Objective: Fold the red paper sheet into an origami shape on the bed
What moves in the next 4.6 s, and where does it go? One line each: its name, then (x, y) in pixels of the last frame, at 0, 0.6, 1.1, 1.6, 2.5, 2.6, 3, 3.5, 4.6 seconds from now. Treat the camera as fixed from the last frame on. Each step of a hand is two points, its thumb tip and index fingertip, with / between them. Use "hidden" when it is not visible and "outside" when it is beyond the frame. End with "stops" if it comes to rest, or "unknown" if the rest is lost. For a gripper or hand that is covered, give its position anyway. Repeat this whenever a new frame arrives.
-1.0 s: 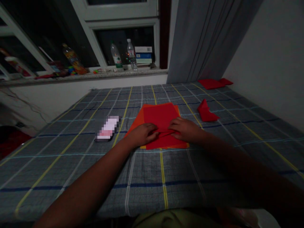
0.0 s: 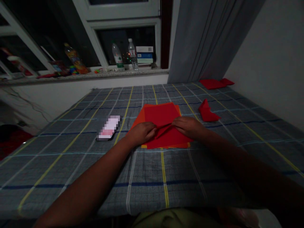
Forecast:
left hand: (156, 130)/(156, 132) (156, 131)/(160, 128) (156, 131)/(160, 129) (156, 131)/(160, 128) (158, 136)/(162, 135) (158, 136)/(161, 134) (157, 134)/(159, 126) (158, 133)/(162, 130) (162, 142)/(162, 130)
right hand: (175, 127)/(170, 127) (173, 128)/(169, 129) (173, 125)/(175, 126) (174, 130)/(171, 128) (171, 134)/(168, 132) (169, 134)/(167, 132) (170, 133)/(168, 132) (170, 137)/(162, 137) (178, 127)/(172, 127)

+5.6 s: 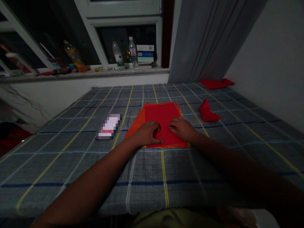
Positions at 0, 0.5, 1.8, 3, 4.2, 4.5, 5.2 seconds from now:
left hand: (164, 143)/(160, 133) (159, 135)/(159, 133) (157, 136)/(160, 137) (162, 139)/(166, 131) (161, 139)/(162, 137) (161, 138)/(161, 136) (155, 128)/(155, 129)
right hand: (170, 128)/(168, 128) (163, 142)/(168, 128) (171, 127)/(169, 127) (166, 147)/(170, 131) (169, 139)/(165, 136) (168, 135)/(166, 135) (172, 130)/(171, 131)

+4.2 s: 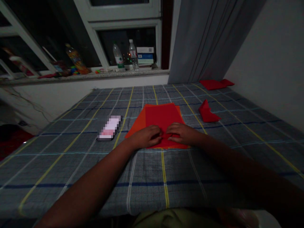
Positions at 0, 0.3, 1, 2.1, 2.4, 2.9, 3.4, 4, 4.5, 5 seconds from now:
red origami paper: (164, 135) (164, 134) (163, 131) (163, 133) (164, 133) (164, 133) (163, 130) (164, 124) stops
left hand: (161, 139)/(162, 138) (161, 139)/(161, 136) (155, 129)/(156, 130) (157, 135)/(161, 133) (160, 136)/(162, 132) (160, 131)/(155, 135) (158, 127)/(154, 131) (153, 123)/(150, 121) stops
right hand: (169, 139)/(165, 136) (168, 135)/(166, 136) (172, 131)/(171, 131) (171, 133)/(165, 133) (170, 133)/(166, 134) (172, 132)/(170, 132) (172, 126)/(172, 127) (174, 121)/(176, 122) (175, 121)/(176, 122) (176, 120)/(180, 120)

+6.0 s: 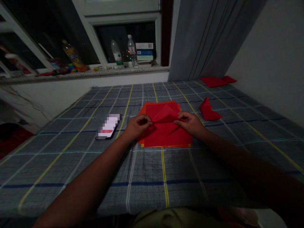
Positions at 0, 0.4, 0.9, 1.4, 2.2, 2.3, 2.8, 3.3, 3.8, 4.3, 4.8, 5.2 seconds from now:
red origami paper: (164, 120) (164, 123) (165, 128) (163, 129) (163, 132) (163, 132) (163, 133) (164, 131) (166, 131) (166, 130) (164, 130) (163, 130)
left hand: (152, 123)/(151, 123) (152, 125)/(150, 125) (159, 130)/(159, 126) (160, 130)/(160, 122) (160, 133)/(163, 131) (159, 134)/(163, 132) (159, 136)/(162, 134) (157, 138)/(162, 134) (157, 138)/(162, 134) (163, 139)/(165, 131) (159, 137)/(159, 133) (151, 132)/(147, 134)
right hand: (174, 122)/(178, 121) (174, 120)/(180, 123) (172, 122)/(177, 121) (168, 127)/(165, 126) (167, 135)/(163, 134) (167, 135)/(164, 135) (168, 135)/(164, 134) (170, 139)/(169, 135) (180, 133)/(185, 135) (173, 135)/(168, 131) stops

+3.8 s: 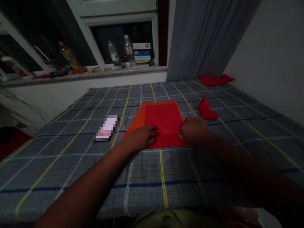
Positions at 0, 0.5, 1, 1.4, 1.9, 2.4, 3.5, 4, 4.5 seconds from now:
red origami paper: (165, 132) (165, 131) (163, 131) (161, 130) (163, 131) (163, 125) (162, 128) (161, 133) (162, 135)
left hand: (156, 138)/(160, 134) (162, 139)/(163, 131) (157, 138)/(157, 134) (150, 132)/(145, 134) (156, 137)/(159, 130) (155, 128)/(156, 126) (154, 132)/(157, 132) (153, 137)/(160, 133) (159, 142)/(163, 139)
right hand: (178, 133)/(184, 134) (171, 135)/(167, 131) (171, 135)/(167, 131) (171, 135)/(168, 132) (170, 143)/(167, 129) (170, 126)/(168, 125) (169, 129)/(165, 129) (167, 138)/(163, 139) (167, 142)/(163, 142)

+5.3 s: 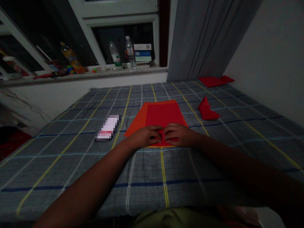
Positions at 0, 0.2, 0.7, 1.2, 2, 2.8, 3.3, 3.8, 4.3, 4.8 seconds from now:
left hand: (160, 142)/(163, 142) (160, 142)/(162, 143) (161, 144)/(163, 143) (160, 143)/(161, 143) (160, 138)/(160, 139) (160, 135)/(163, 132) (159, 136)/(162, 135) (152, 136)/(154, 136) (146, 131)/(144, 131) (158, 136)/(160, 132)
right hand: (168, 142)/(164, 143) (168, 142)/(165, 143) (168, 142)/(165, 144) (168, 141)/(166, 141) (167, 137)/(164, 137) (167, 137)/(164, 136) (167, 137)/(165, 136) (167, 138)/(164, 136) (167, 138)/(165, 136) (167, 136)/(166, 131)

